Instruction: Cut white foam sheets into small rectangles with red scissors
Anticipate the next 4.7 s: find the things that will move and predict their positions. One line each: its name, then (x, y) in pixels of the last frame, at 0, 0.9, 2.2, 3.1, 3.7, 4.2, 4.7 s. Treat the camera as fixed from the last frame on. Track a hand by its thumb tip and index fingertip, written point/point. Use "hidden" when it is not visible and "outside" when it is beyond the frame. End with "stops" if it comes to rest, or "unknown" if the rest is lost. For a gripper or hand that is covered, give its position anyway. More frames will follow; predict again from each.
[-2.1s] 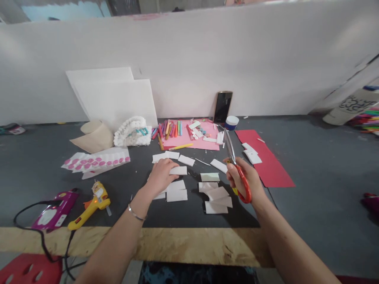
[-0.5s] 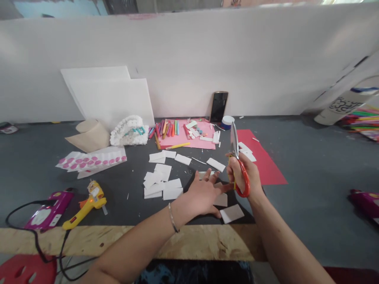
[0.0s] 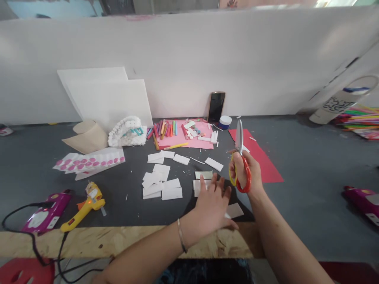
red and yellow scissors: (240, 162) (222, 163) (204, 156) (207, 158) stops
left hand: (227, 226)/(215, 185) (212, 197)/(213, 194) (167, 167)/(170, 158) (168, 180)/(164, 164) (142, 150)/(148, 146) (122, 169)/(120, 165) (142, 170)/(137, 157)
right hand: (218, 151)/(214, 154) (202, 163)/(202, 156) (181, 152)/(184, 150) (187, 160)/(189, 152) (189, 159)/(194, 153) stops

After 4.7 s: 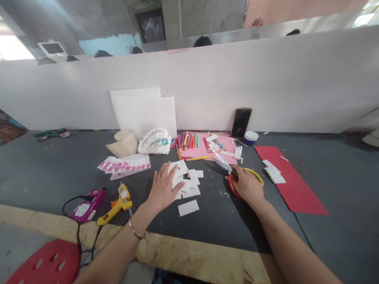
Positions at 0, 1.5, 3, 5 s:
red and yellow scissors: (235, 174) (231, 172) (239, 189) (239, 189)
large white foam sheet: (147, 115) (145, 115) hidden (195, 141)
left hand: (167, 178)/(162, 164) (117, 113)/(112, 111) unknown
right hand: (214, 174)/(218, 166) (214, 173)/(217, 167) (154, 150)/(161, 144) unknown

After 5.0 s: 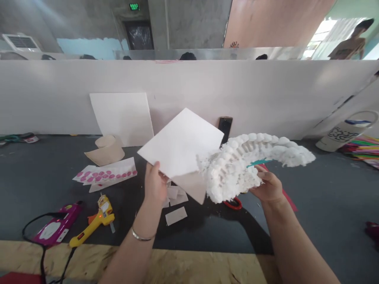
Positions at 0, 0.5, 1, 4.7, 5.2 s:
large white foam sheet: (182, 148) (220, 207) (223, 209) (193, 136) (196, 138)
white foam spiral staircase model: hidden (226, 169) (221, 169) (197, 169) (189, 169)
left hand: (146, 159)/(143, 153) (178, 186)/(170, 166) (174, 177)/(171, 167) (161, 177)/(168, 168) (162, 177)/(166, 169)

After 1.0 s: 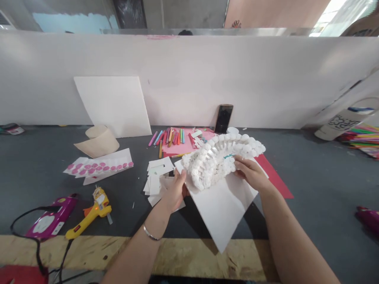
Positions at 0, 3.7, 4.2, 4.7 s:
large white foam sheet: (220, 199) (192, 125) (194, 128) (201, 129)
white foam spiral staircase model: (219, 159) (199, 159) (191, 160) (181, 159)
left hand: (171, 168)/(167, 158) (157, 169)/(165, 160) (158, 169)/(162, 161) (163, 174)/(157, 167)
right hand: (219, 161)/(217, 163) (198, 173)/(187, 170) (195, 173)/(187, 163) (192, 172)/(190, 159)

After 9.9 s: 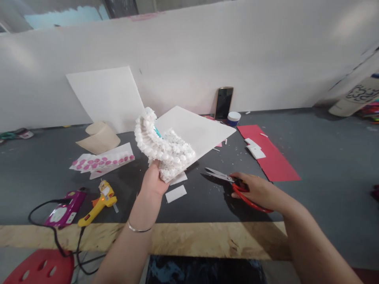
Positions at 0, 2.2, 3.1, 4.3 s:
large white foam sheet: (189, 136) (196, 147) (167, 129) (194, 137)
white foam spiral staircase model: (163, 148) (180, 153) (176, 149) (170, 150)
left hand: (150, 150)/(151, 146) (159, 157)/(164, 157) (159, 160)/(157, 157) (156, 160)/(154, 154)
right hand: (218, 190)/(215, 176) (185, 170)/(184, 161) (188, 172)/(183, 162) (193, 165)/(189, 162)

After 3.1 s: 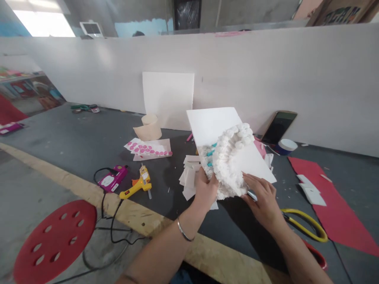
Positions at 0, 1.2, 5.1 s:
red and yellow scissors: (299, 229) (299, 229) (310, 242)
large white foam sheet: (222, 138) (247, 155) hidden
white foam spiral staircase model: (226, 162) (213, 159) hidden
left hand: (206, 167)/(199, 162) (197, 165)/(194, 158) unknown
right hand: (227, 189)/(224, 177) (241, 184)/(236, 179) (268, 228)/(248, 218)

